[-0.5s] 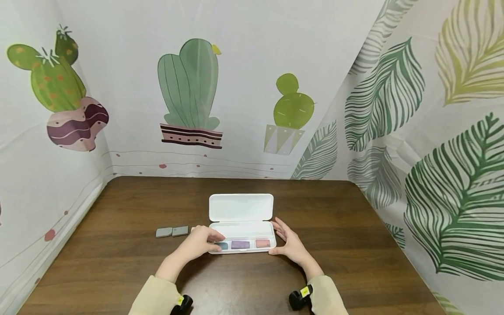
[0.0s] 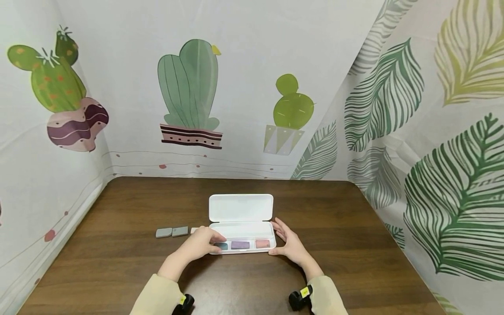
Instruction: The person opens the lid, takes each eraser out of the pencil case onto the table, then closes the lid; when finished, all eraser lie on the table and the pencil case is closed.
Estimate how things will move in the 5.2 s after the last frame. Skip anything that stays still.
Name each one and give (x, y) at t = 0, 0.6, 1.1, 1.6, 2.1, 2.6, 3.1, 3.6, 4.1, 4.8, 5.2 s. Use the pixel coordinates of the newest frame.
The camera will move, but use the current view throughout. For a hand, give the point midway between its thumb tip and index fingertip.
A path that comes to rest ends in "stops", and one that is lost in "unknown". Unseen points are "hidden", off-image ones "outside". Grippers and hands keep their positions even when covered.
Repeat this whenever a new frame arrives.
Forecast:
blue eraser: (223, 246) (223, 246) (223, 246) (223, 246) (223, 246) (223, 243) (200, 232) (180, 241) stops
left hand: (224, 248) (225, 247) (225, 247) (225, 246) (225, 246) (225, 241) (202, 230) (185, 238) (186, 240) (186, 238) (193, 232)

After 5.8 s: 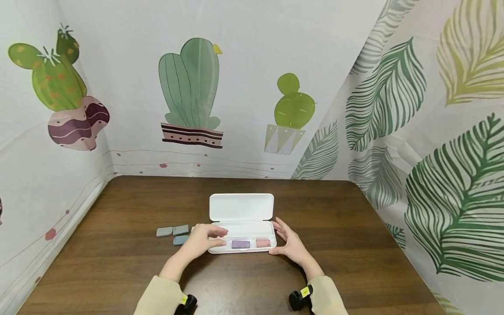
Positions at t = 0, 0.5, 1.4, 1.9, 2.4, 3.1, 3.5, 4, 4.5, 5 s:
purple eraser: (241, 244) (241, 244) (243, 245) (244, 245) (244, 245) (245, 245) (244, 244) (244, 245) (240, 244) (212, 234)
left hand: (227, 238) (241, 246) (244, 246) (244, 246) (244, 245) (244, 244) (244, 244) (244, 245) (240, 242) (212, 233)

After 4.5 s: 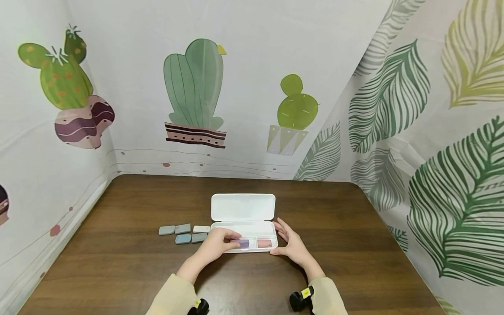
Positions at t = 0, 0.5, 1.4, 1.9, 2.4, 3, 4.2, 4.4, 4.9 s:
purple eraser: (242, 243) (214, 234) (165, 240) stops
left hand: (242, 242) (214, 232) (164, 238) (166, 238) (165, 237) (165, 234) (234, 235) (247, 238) (267, 243)

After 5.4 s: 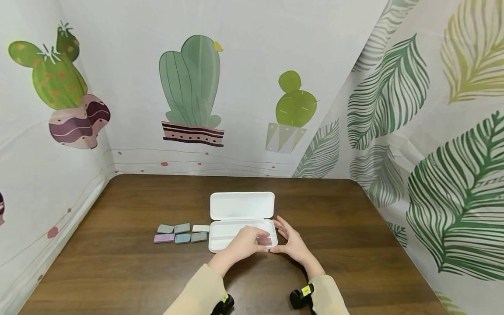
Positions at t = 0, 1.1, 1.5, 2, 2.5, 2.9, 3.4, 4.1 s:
pink eraser: (265, 241) (266, 241) (267, 241) (267, 242) (266, 241) (267, 242) (267, 241) (249, 239)
left hand: (270, 244) (270, 242) (270, 242) (272, 240) (272, 240) (273, 240) (272, 240) (253, 237)

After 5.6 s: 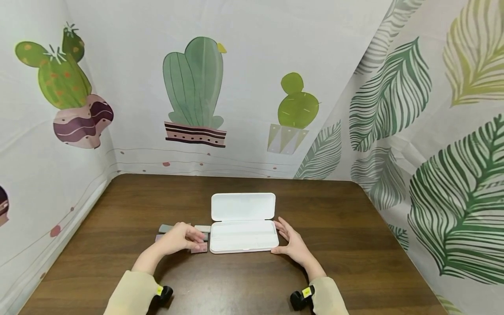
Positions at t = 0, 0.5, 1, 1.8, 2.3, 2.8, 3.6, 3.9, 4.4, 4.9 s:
white hinged pencil case: (244, 223) (244, 223) (244, 223) (244, 223) (244, 223) (244, 223) (244, 224) (244, 226) (245, 231) (246, 235)
left hand: (204, 244) (204, 242) (203, 240) (204, 242) (205, 229) (208, 205) (215, 202) (216, 205) (215, 217) (216, 225)
right hand: (276, 235) (275, 234) (275, 234) (275, 234) (275, 234) (275, 234) (275, 234) (276, 234) (281, 223) (280, 215)

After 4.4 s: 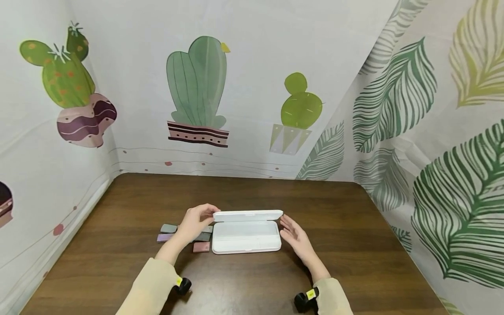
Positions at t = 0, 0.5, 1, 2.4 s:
left hand: (217, 217) (218, 225) (220, 228) (221, 237)
right hand: (284, 223) (282, 215) (281, 223) (277, 234)

